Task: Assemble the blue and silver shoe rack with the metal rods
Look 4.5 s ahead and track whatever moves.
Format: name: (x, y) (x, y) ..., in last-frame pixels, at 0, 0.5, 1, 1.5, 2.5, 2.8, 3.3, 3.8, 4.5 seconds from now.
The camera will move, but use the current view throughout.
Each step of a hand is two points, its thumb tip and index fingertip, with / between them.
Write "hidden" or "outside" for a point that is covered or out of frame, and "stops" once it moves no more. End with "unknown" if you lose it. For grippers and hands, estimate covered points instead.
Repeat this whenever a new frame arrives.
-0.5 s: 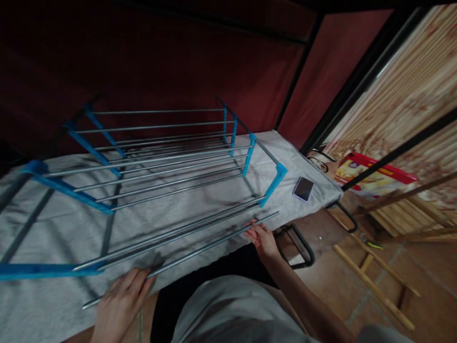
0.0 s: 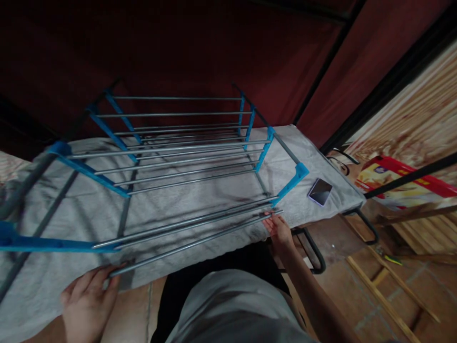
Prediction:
left hand: (116, 277)/(116, 271) (118, 270)/(109, 262) (119, 265)/(115, 266) (149, 257)/(143, 259) (177, 246)/(174, 250) (178, 247)/(174, 251) (163, 250)/(161, 257) (131, 258)/(131, 262) (134, 259)/(130, 262)
right hand: (271, 214)/(273, 216) (267, 214)/(269, 220) (266, 217)/(266, 217) (266, 217)/(268, 220) (262, 221)/(261, 219) (258, 222)/(262, 222) (259, 222)/(265, 224) unknown

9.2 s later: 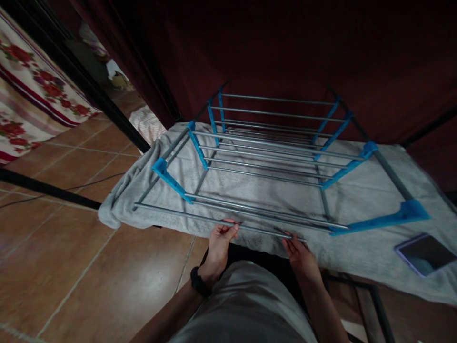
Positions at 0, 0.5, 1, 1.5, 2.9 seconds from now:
silver metal rod: (220, 222) (194, 210) (185, 156) (299, 162) (278, 226)
left hand: (239, 227)/(233, 224) (245, 228)/(239, 220) (239, 215)/(232, 197) (237, 213)/(239, 202) (239, 226)/(238, 221)
right hand: (294, 239)/(295, 238) (278, 241)/(278, 240) (272, 243)/(269, 248) (278, 242)/(275, 241) (362, 234)/(352, 234)

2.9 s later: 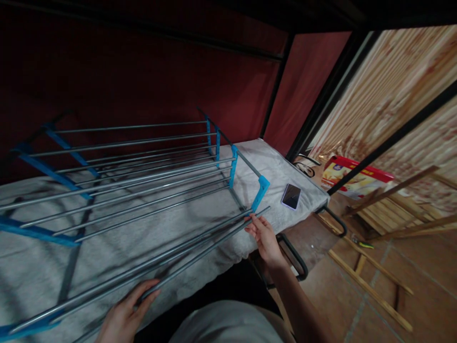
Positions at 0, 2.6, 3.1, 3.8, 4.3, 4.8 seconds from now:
silver metal rod: (200, 256) (185, 267) (180, 270) (175, 274) (172, 275) (160, 285)
left hand: (158, 294)/(158, 285) (56, 339)/(54, 334) (59, 337)/(60, 332) (120, 305)/(119, 303) (140, 297)/(137, 295) (157, 290)/(152, 288)

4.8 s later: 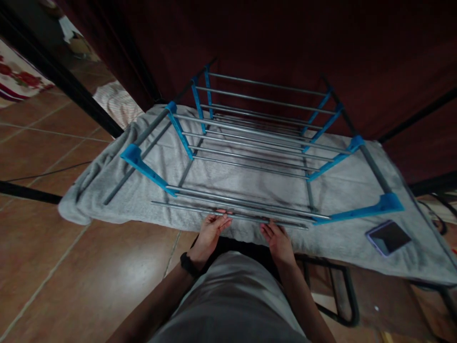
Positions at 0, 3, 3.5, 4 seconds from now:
silver metal rod: (228, 215) (239, 217) stops
left hand: (228, 217)/(224, 214) (187, 212)/(191, 200) (188, 214)/(195, 207) (186, 212)/(188, 204)

